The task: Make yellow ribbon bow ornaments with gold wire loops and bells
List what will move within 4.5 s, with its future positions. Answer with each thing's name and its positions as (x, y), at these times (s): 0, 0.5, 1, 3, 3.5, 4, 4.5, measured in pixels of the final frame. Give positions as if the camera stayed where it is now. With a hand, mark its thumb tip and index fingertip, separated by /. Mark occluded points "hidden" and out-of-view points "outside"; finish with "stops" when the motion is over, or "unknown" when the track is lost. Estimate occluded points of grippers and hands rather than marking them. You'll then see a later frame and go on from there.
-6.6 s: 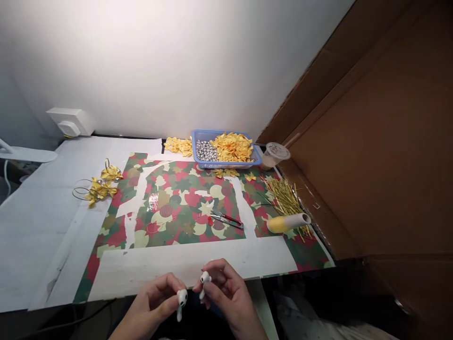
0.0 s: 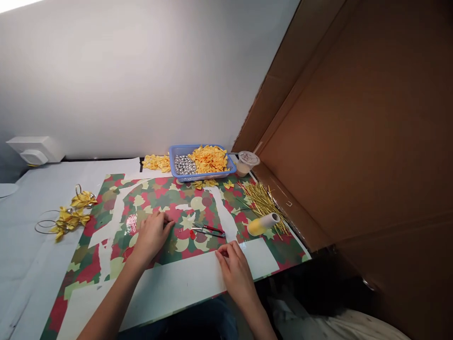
thin yellow thread strand: hidden hidden (190, 231) hidden hidden (164, 266) (159, 268)
left hand: (173, 220)/(171, 225) (176, 202)/(173, 208) (142, 214)/(137, 216) unknown
right hand: (221, 250)/(219, 257) (251, 238)/(250, 246) (241, 243)/(237, 244) (184, 269)/(182, 235) (174, 276)/(180, 288) (240, 261)/(246, 281) (237, 267)/(228, 259)

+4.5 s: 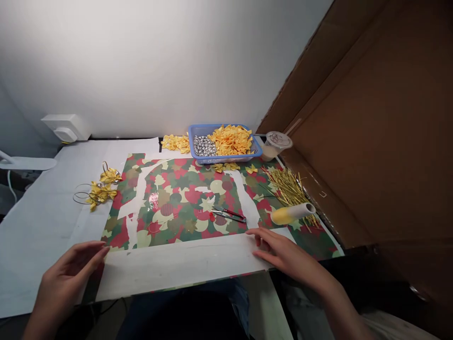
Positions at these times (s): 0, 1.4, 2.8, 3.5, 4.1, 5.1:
thin yellow thread strand: (178, 242) (143, 257) (151, 266) (163, 262) (204, 258) (205, 264)
right hand: (257, 249)/(247, 241) (234, 246)/(234, 255) (221, 251)/(221, 261) (211, 259)/(209, 265) (213, 255)/(212, 266) (210, 258)/(207, 268)

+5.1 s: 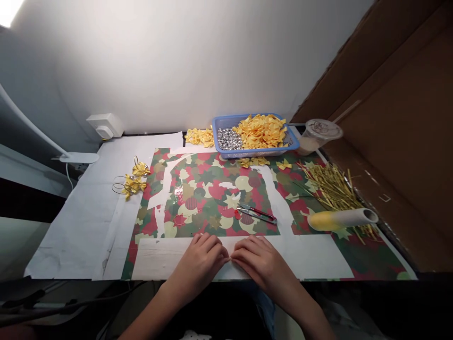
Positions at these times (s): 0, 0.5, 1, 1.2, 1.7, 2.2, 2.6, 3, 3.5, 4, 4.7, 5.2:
thin yellow thread strand: (230, 259) (238, 257) (245, 251) (246, 252) (246, 251) (240, 247) (235, 246) (233, 246) (231, 246) (228, 246) (215, 237) (206, 238)
left hand: (225, 253)/(223, 259) (203, 258)/(202, 270) (181, 245)/(173, 262) (177, 244)/(174, 257) (176, 242)/(175, 250) (171, 234)/(168, 244) (171, 232)/(167, 238) unknown
right hand: (235, 254)/(232, 262) (276, 252)/(270, 260) (316, 257)/(310, 259) (320, 258)/(313, 260) (323, 260)/(315, 263) (320, 256)/(312, 261) (327, 259)/(318, 248) (416, 180)/(411, 186) (350, 148)/(349, 147) outside (215, 236)/(213, 237) (250, 214)/(256, 213)

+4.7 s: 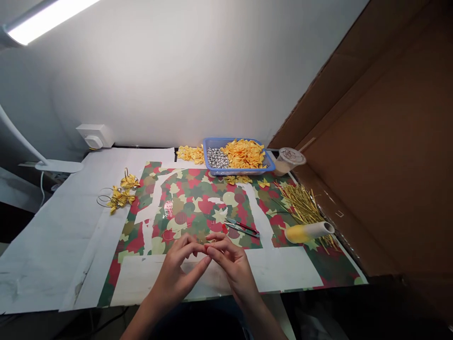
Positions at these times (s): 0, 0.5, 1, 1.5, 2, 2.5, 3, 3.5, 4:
red and black thread snips: (242, 228) (240, 230) (233, 239) (212, 262) (211, 264) (211, 261) (213, 261) (210, 259) (215, 260)
thin yellow thread strand: (207, 251) (198, 254) (196, 261) (199, 259) (202, 265) (202, 265) (205, 262) stops
left hand: (207, 253)/(209, 257) (190, 251)/(190, 261) (187, 258)/(187, 270) (194, 263)/(194, 276) (198, 267)/(196, 281) (199, 264)/(198, 278) (202, 262)/(204, 273) (198, 260)/(201, 267) (195, 257)/(197, 269)
right hand: (208, 250)/(206, 251) (239, 229)/(243, 228) (235, 237)/(234, 237) (214, 261)/(205, 268) (214, 264)/(204, 271) (214, 261)/(204, 270) (213, 261)/(205, 264) (213, 261)/(206, 264) (217, 262)/(209, 264)

